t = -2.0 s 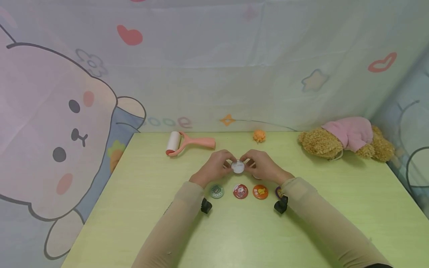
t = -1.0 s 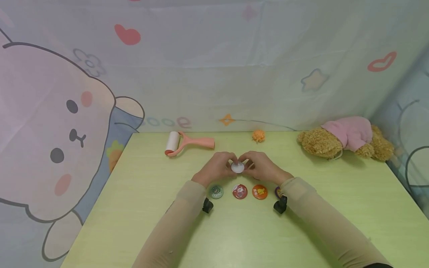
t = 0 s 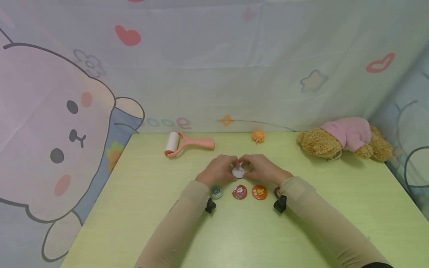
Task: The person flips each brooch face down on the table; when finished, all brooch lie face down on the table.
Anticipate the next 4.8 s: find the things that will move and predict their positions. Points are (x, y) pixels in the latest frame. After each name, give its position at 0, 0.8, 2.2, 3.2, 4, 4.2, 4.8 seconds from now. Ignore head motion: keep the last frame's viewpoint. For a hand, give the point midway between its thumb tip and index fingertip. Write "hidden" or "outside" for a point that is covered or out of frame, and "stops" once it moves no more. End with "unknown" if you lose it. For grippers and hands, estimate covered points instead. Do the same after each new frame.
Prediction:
left hand: (235, 171) (235, 172) (220, 167) (214, 172) stops
right hand: (238, 166) (244, 155) (234, 164) (223, 169) (219, 168) stops

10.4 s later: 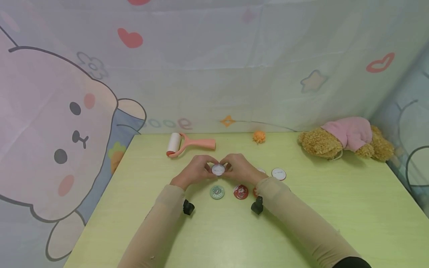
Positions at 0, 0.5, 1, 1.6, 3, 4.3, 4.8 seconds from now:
left hand: (216, 169) (217, 171) (216, 171) (217, 172) (223, 164) (252, 179) (261, 185)
right hand: (218, 168) (219, 169) (220, 170) (226, 156) (253, 162) (276, 182) (280, 187)

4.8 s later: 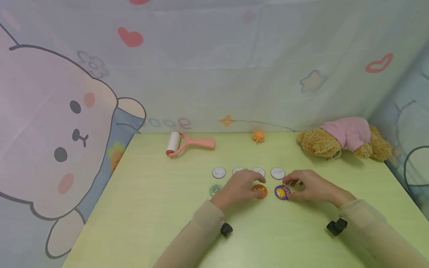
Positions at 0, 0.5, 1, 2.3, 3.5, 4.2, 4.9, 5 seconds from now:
left hand: (260, 184) (269, 190) (272, 191) (273, 192) (274, 188) stops

